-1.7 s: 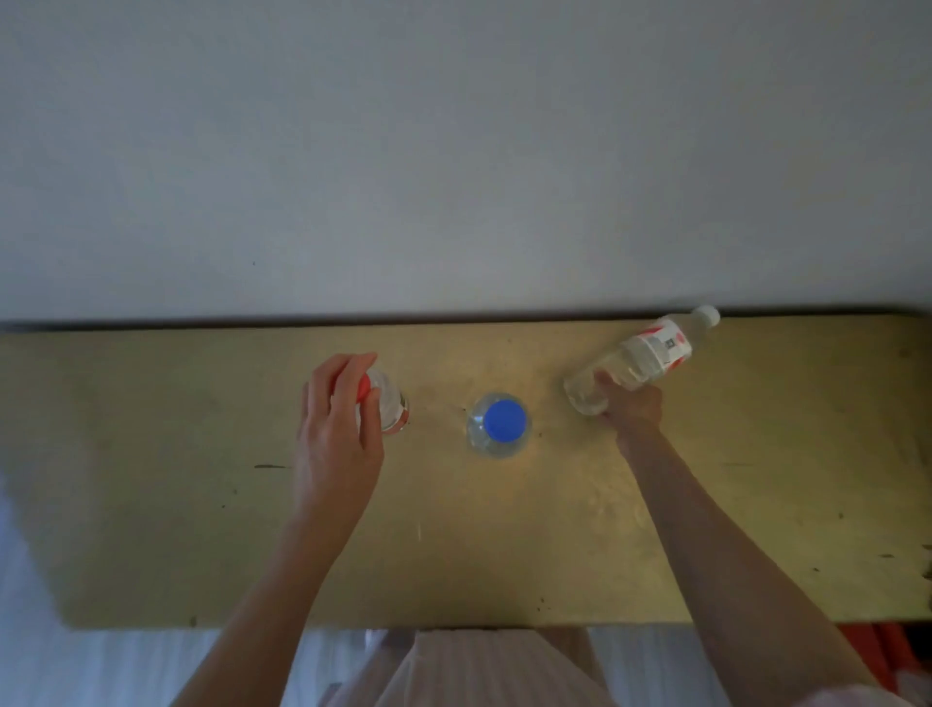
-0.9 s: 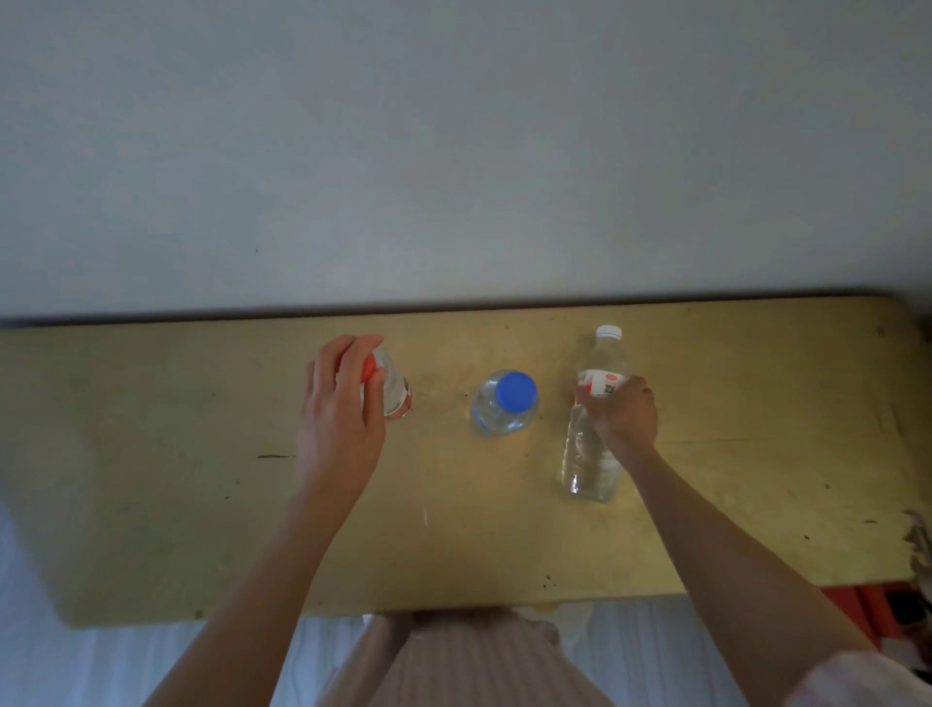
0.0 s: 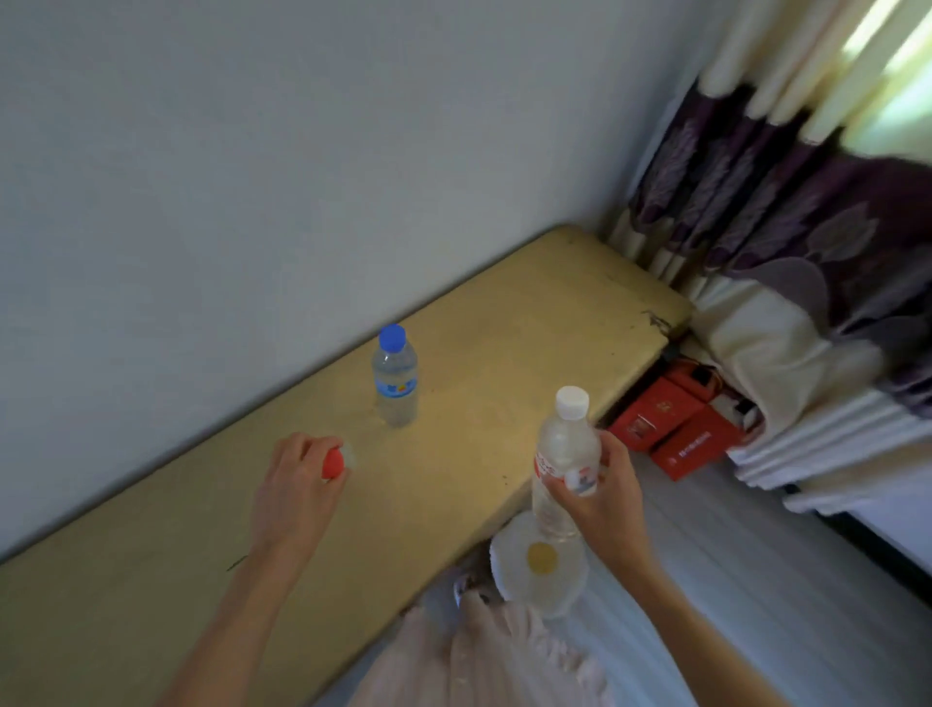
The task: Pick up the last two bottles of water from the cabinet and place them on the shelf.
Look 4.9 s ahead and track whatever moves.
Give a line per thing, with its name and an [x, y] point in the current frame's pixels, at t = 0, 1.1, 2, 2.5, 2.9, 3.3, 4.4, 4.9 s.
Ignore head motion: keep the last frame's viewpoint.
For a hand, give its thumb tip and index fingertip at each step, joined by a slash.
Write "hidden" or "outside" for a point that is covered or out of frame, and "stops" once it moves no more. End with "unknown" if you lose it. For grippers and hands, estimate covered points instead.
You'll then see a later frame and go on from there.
red-capped water bottle: [341, 461] outside hidden hidden hidden hidden hidden hidden

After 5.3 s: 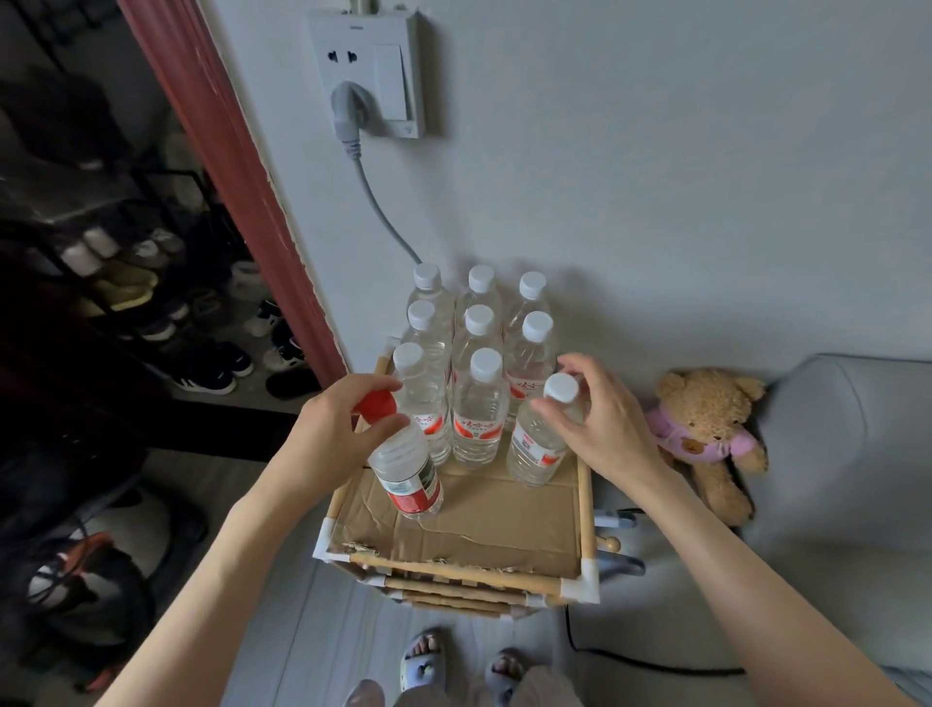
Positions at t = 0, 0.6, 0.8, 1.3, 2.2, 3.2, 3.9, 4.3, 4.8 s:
red-capped water bottle: [402, 462] [408, 469] [412, 464] [421, 463] [420, 458] [424, 458] [416, 458] stops
white-capped water bottle: [543, 431] [548, 432] [547, 434] [548, 431] [545, 430] [537, 414] stops
left hand: [403, 415]/[403, 380] [410, 415]/[417, 382] [410, 419]/[418, 380] [437, 424]/[426, 379] [449, 512]/[401, 475] [442, 506]/[410, 473] [414, 499]/[411, 459] [404, 499]/[404, 467] [404, 496]/[402, 460]
right hand: [531, 402]/[556, 368] [555, 399]/[570, 375] [554, 402]/[553, 361] [560, 410]/[567, 381] [519, 466]/[541, 433] [511, 454]/[537, 423] [509, 463]/[533, 435] [512, 454]/[538, 435] [512, 454]/[539, 434]

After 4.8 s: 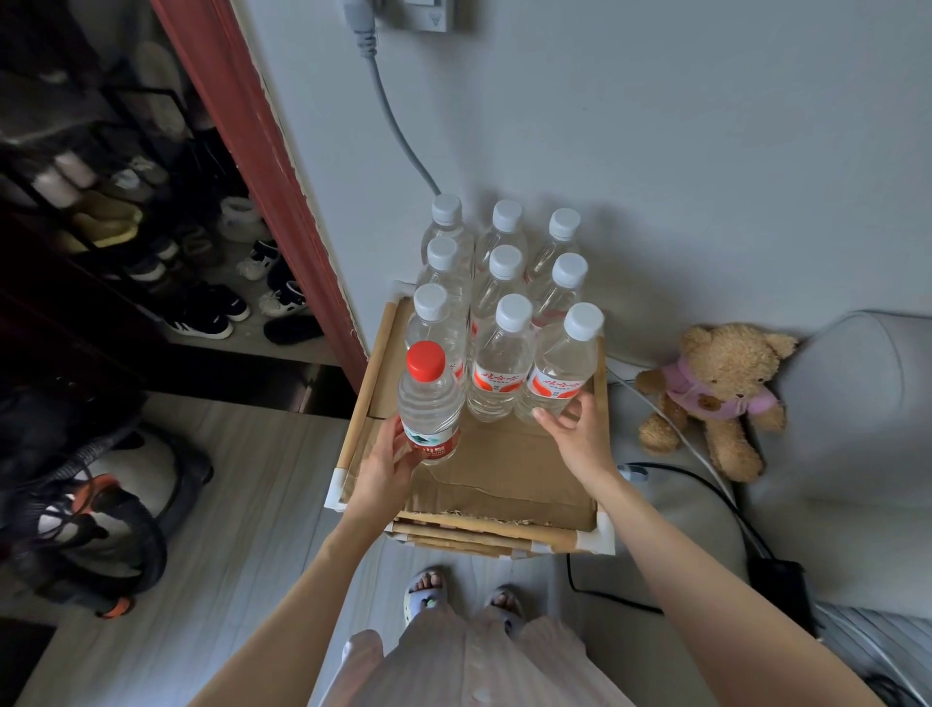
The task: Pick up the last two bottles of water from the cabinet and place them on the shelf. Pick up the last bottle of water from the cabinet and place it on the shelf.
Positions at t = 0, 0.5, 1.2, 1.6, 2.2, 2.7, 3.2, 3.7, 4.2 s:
left hand: [419, 449]/[417, 412] [418, 450]/[413, 410] [431, 456]/[417, 407] [367, 509]/[341, 455] outside unknown
right hand: [532, 408]/[559, 388] [530, 409]/[559, 387] [530, 415]/[566, 388] [515, 465]/[537, 412] outside unknown

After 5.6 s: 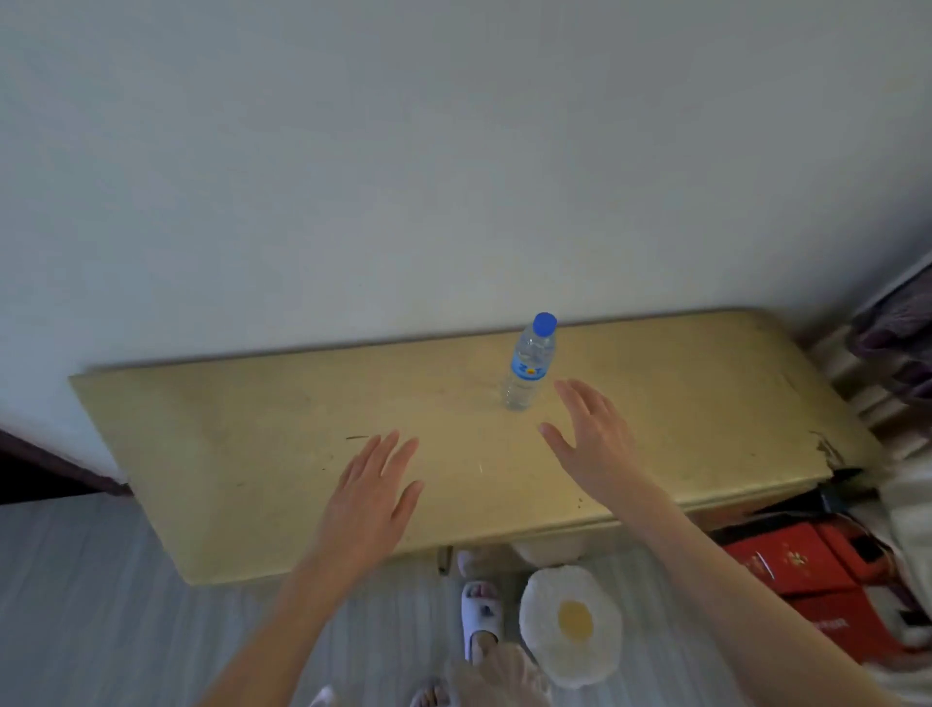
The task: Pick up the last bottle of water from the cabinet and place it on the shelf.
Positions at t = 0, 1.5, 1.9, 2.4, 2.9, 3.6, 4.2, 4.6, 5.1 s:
blue-capped water bottle: [530, 361] outside outside hidden hidden hidden hidden hidden hidden
left hand: [419, 480]/[410, 445] [618, 598]/[639, 560] outside unknown
right hand: [545, 425]/[559, 382] outside unknown

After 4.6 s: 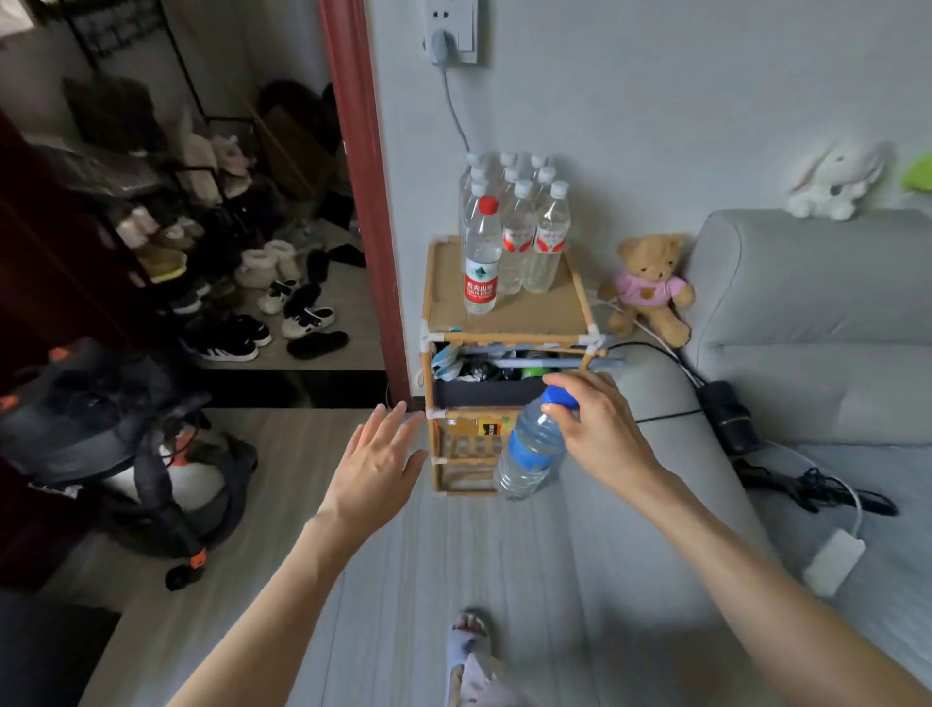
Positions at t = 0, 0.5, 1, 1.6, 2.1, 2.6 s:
blue-capped water bottle: [533, 445] [539, 270] [523, 233] stops
left hand: [419, 447]/[417, 405] [450, 317]/[446, 295] [457, 309]/[461, 291] [466, 293]/[460, 300] stops
right hand: [551, 404]/[548, 378] [546, 230]/[546, 215] [529, 208]/[532, 191] [537, 211]/[531, 192] [527, 217]/[525, 195] [526, 218]/[524, 194]

